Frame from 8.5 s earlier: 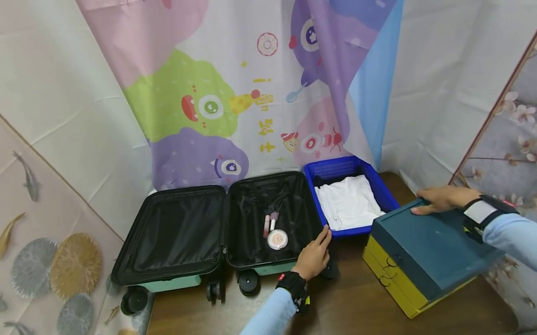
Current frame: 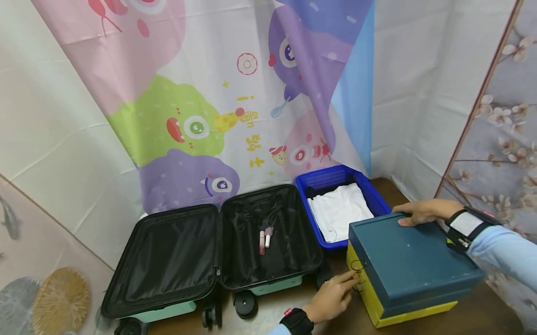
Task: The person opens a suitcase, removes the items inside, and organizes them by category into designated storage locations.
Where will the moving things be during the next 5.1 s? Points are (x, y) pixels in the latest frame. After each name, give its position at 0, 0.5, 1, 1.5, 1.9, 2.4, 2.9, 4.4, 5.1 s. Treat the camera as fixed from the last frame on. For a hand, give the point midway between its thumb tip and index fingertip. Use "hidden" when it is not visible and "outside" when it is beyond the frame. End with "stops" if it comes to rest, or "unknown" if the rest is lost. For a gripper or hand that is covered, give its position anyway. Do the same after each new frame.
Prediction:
pink lip gloss tube: (262, 242) (262, 242) (262, 242) (262, 242) (262, 242) (261, 241) (263, 247) (302, 235) (348, 261)
left hand: (349, 279) (339, 281) (333, 278) (295, 250) (276, 248) (270, 251) (269, 254) (294, 236) (335, 258)

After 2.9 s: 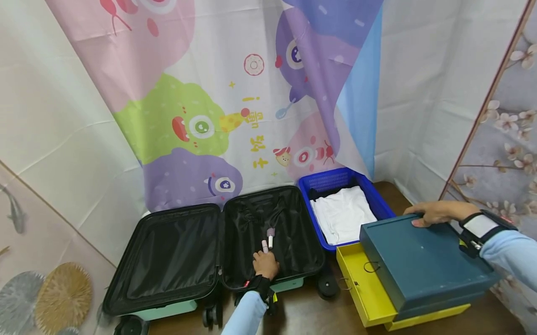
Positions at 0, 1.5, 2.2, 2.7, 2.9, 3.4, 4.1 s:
yellow drawer with ring pull: (364, 284) (364, 284) (364, 284) (364, 284) (364, 284) (365, 284) (375, 280)
pink lip gloss tube: (265, 248) (305, 236) (352, 264) (367, 276) (367, 277) (363, 271) hidden
left hand: (271, 255) (297, 237) (338, 260) (350, 266) (350, 267) (341, 261) (354, 260)

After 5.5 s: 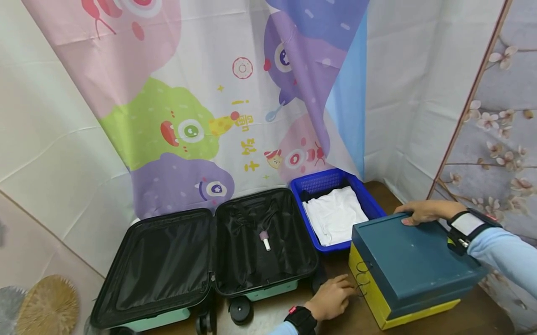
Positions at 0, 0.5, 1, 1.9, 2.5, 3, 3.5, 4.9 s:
yellow drawer with ring pull: (366, 294) (366, 294) (362, 293) (353, 294) stops
small makeup brush: (265, 240) (265, 240) (265, 240) (265, 240) (264, 238) (264, 237) hidden (285, 220)
left hand: (346, 289) (349, 289) (339, 289) (316, 259) (276, 229) (270, 245) (266, 239) (279, 221)

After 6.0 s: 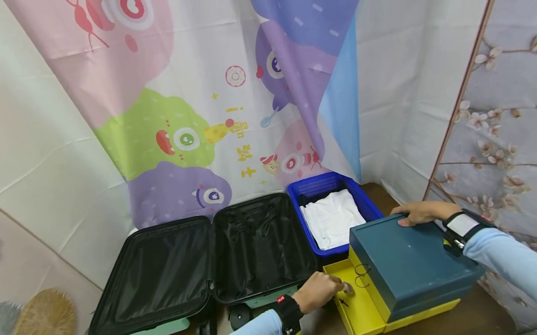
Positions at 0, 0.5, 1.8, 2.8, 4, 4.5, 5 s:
teal and yellow drawer cabinet: (413, 264) (412, 264) (412, 265) (407, 270) hidden hidden (444, 238)
yellow drawer with ring pull: (353, 298) (353, 298) (356, 295) (425, 299) stops
left hand: (333, 283) (335, 282) (336, 285) (318, 263) (315, 269) stops
right hand: (384, 222) (384, 222) (384, 222) (376, 214) unknown

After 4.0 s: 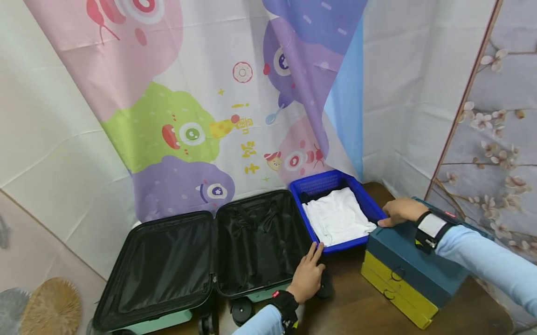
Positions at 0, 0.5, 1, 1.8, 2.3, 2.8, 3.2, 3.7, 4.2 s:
teal and yellow drawer cabinet: hidden hidden (447, 235) (437, 219) (435, 218) (433, 214) (421, 201) (406, 187) (401, 182)

